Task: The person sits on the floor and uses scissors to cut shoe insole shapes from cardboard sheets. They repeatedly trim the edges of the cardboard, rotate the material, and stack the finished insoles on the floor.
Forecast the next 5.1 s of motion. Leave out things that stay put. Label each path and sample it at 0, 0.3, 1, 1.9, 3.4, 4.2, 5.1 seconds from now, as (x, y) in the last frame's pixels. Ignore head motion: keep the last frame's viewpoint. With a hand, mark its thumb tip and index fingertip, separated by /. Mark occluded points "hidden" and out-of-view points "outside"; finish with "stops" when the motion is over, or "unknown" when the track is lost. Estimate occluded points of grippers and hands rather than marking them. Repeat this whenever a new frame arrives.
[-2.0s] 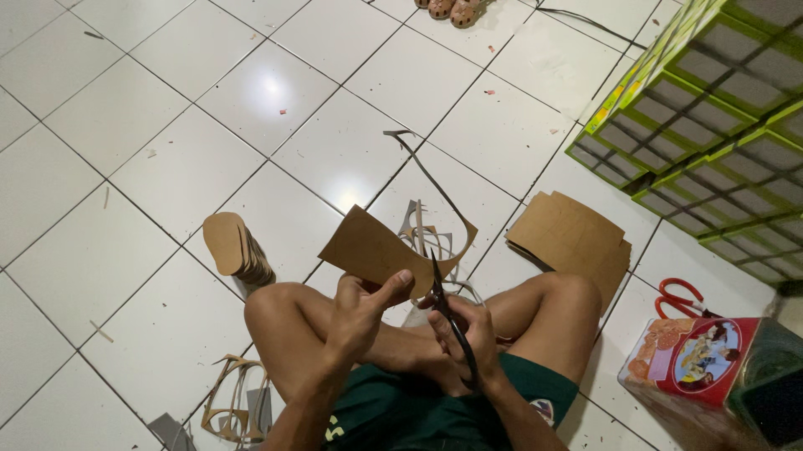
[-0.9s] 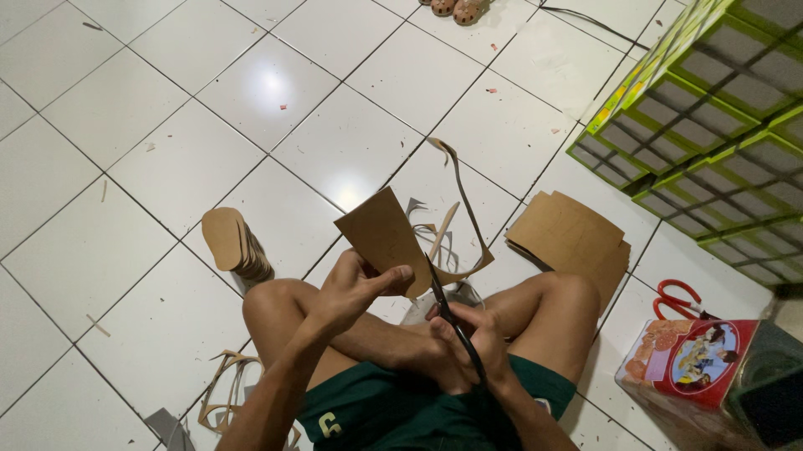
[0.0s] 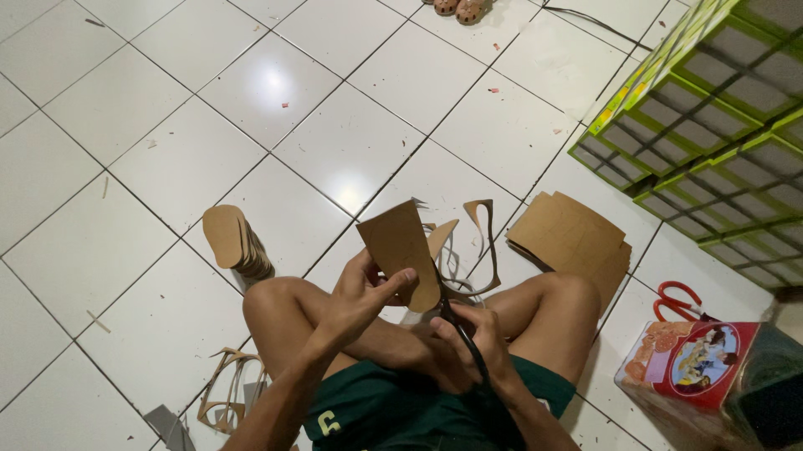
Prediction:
black scissors: (449, 313) (451, 314) (452, 326) (456, 331) (463, 324) (456, 315) (455, 315)
cardboard insole piece: (401, 252) (405, 254) (406, 264) (412, 273) (431, 311) (421, 315) (419, 323)
left hand: (412, 273)/(410, 250) (415, 274)/(410, 254) (408, 270)/(407, 249) (413, 277)/(410, 255) (428, 295)/(428, 281) (424, 296)/(425, 283) (425, 285)/(428, 283)
right hand: (436, 321)/(437, 327) (437, 322)/(437, 323) (432, 322)/(425, 300) (439, 326)/(432, 316) (442, 320)/(436, 305) (444, 324)/(444, 325) (441, 319)/(434, 304)

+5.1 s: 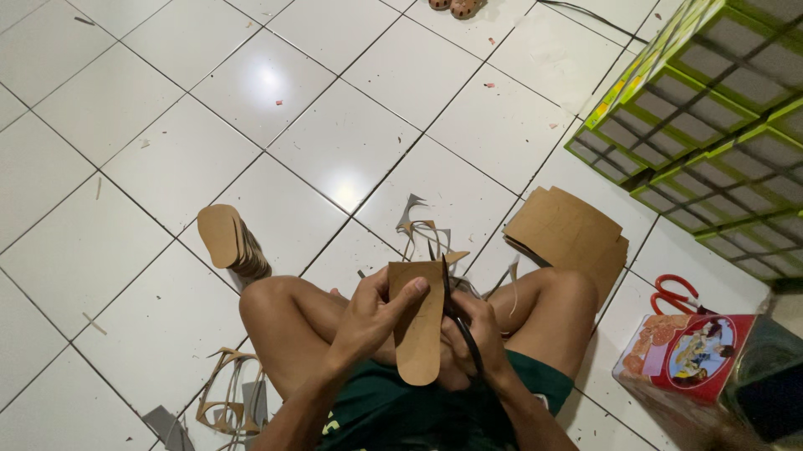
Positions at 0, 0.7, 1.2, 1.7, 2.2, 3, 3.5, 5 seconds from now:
black scissors: (453, 312) (449, 308) (443, 313) (434, 294) (435, 292) (439, 295) stops
cardboard insole piece: (417, 321) (408, 321) (393, 316) (386, 281) (389, 287) (384, 286) (383, 284) (379, 276)
left hand: (422, 282)/(425, 280) (420, 286)/(420, 283) (411, 286)/(412, 286) (404, 273)/(383, 244) (407, 275)/(388, 248) (407, 279)/(395, 247) (406, 280)/(399, 243) (397, 278)/(404, 274)
right hand: (438, 316)/(432, 301) (439, 323)/(435, 317) (434, 328)/(430, 319) (424, 304)/(420, 296) (420, 298)/(427, 300) (428, 307)/(426, 312) stops

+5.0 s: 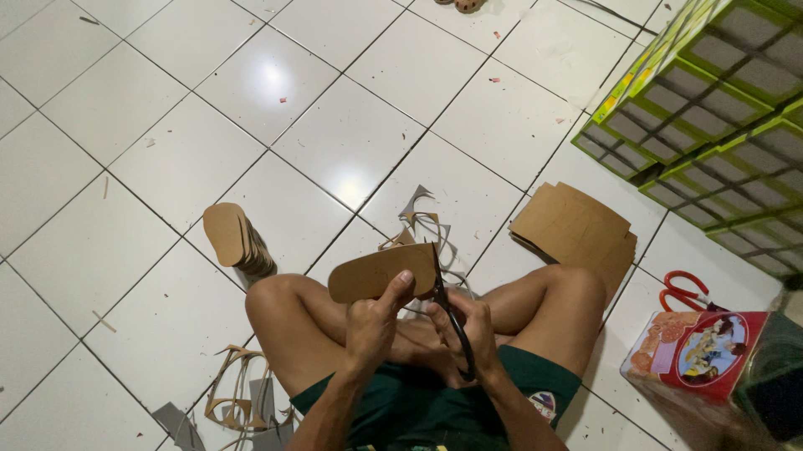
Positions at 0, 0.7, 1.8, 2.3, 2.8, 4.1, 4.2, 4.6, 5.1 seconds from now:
left hand: (402, 276)/(409, 272) (398, 266)/(395, 247) (408, 276)/(407, 281) (407, 274)/(404, 277) (403, 267)/(407, 267) stops
right hand: (429, 306)/(428, 307) (437, 315)/(418, 297) (431, 311)/(425, 306) (432, 316)/(431, 316) (428, 311)/(428, 309) (433, 317)/(435, 319) (433, 318)/(430, 315) (431, 320)/(430, 315) (432, 322)/(435, 326)

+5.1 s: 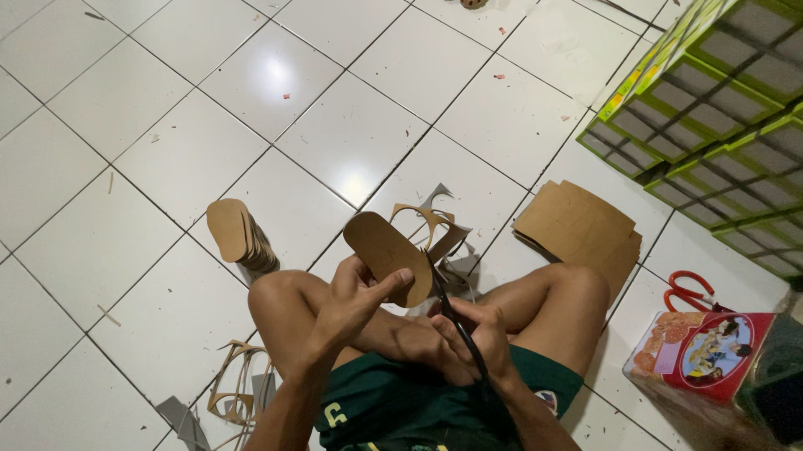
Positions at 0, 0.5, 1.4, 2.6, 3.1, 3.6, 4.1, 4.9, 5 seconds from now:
black scissors: (447, 307) (448, 308) (463, 295) (456, 320) (468, 301) (457, 307) (460, 308) (475, 287) (471, 291)
cardboard insole piece: (388, 259) (389, 258) (389, 258) (367, 289) (403, 321) (413, 323) (416, 327) (427, 293) (421, 298)
left hand: (407, 275)/(407, 266) (407, 276)/(406, 263) (403, 276)/(401, 263) (394, 290)/(383, 274) (415, 315)/(414, 311) (405, 291)/(402, 275) (363, 260)/(366, 261) (385, 280)/(391, 264) (400, 287)/(399, 270)
right hand: (434, 319)/(437, 323) (434, 321)/(437, 322) (451, 305)/(452, 310) (438, 345)/(454, 308) (445, 324)/(445, 304) (436, 330)/(437, 309) (441, 326)/(441, 306) (448, 304)/(453, 283) (444, 307)/(449, 284)

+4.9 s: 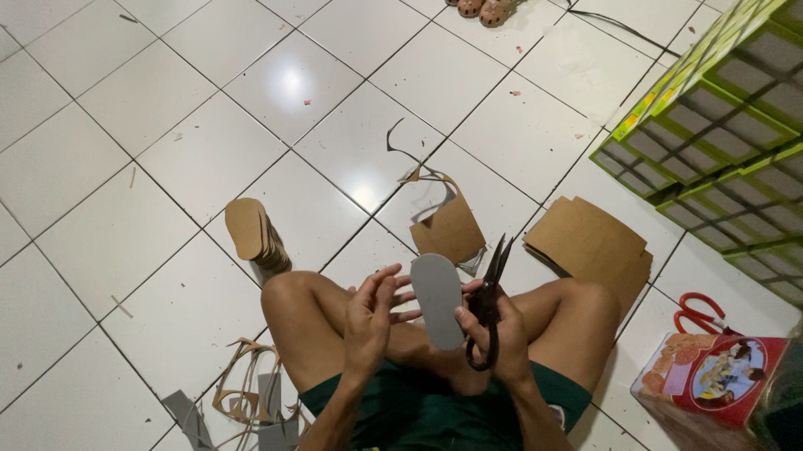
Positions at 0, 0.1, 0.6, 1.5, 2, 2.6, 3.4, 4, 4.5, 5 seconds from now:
black scissors: (486, 297) (481, 301) (471, 304) (437, 288) (439, 310) (474, 318) (455, 342) (455, 329) stops
cardboard insole piece: (438, 301) (432, 305) (427, 278) (358, 265) (255, 228) (248, 228) stops
cardboard sheet with trailing strips: (448, 232) (448, 232) (448, 232) (448, 232) (448, 232) (448, 232) (415, 227) (430, 241) (432, 243) (440, 256)
left hand: (397, 285)/(403, 270) (411, 293)/(410, 277) (428, 301)/(425, 269) (359, 270)/(359, 256) (263, 218)/(219, 213) (429, 226)/(411, 194) (404, 245)/(395, 225) (413, 265)/(404, 243) (415, 271)/(405, 244) (426, 276)/(415, 252)
right hand: (458, 313)/(463, 292) (454, 316)/(459, 293) (440, 314)/(451, 290) (416, 300)/(423, 288) (420, 318)/(426, 309) (455, 318)/(462, 305) (446, 342)/(437, 336) (445, 339)/(440, 312) (442, 335)/(444, 333) (446, 334)/(446, 329)

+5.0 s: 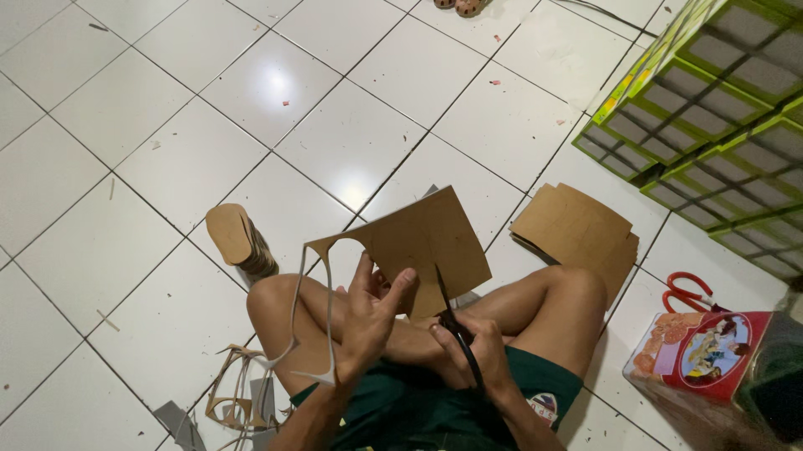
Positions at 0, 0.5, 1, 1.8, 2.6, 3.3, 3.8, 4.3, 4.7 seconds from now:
black scissors: (450, 322) (452, 324) (437, 322) (426, 313) (432, 320) (446, 331) (444, 328) (467, 328) (458, 321)
cardboard sheet with trailing strips: (424, 251) (426, 254) (409, 263) (397, 259) (408, 264) (418, 265) (422, 267) (454, 271) (462, 274)
left hand: (410, 271)/(399, 248) (414, 277)/(402, 252) (397, 268)/(394, 253) (391, 255)/(389, 238) (394, 273)/(386, 252) (401, 279)/(394, 256) (401, 262)/(394, 264) (433, 267)/(429, 268) (454, 269)/(457, 264)
right hand: (435, 328)/(436, 323) (443, 329)/(439, 324) (429, 328)/(428, 333) (410, 315)/(407, 311) (416, 321)/(414, 307) (429, 327)/(430, 310) (431, 330)/(439, 315) (453, 328)/(456, 315) (430, 330)/(442, 309)

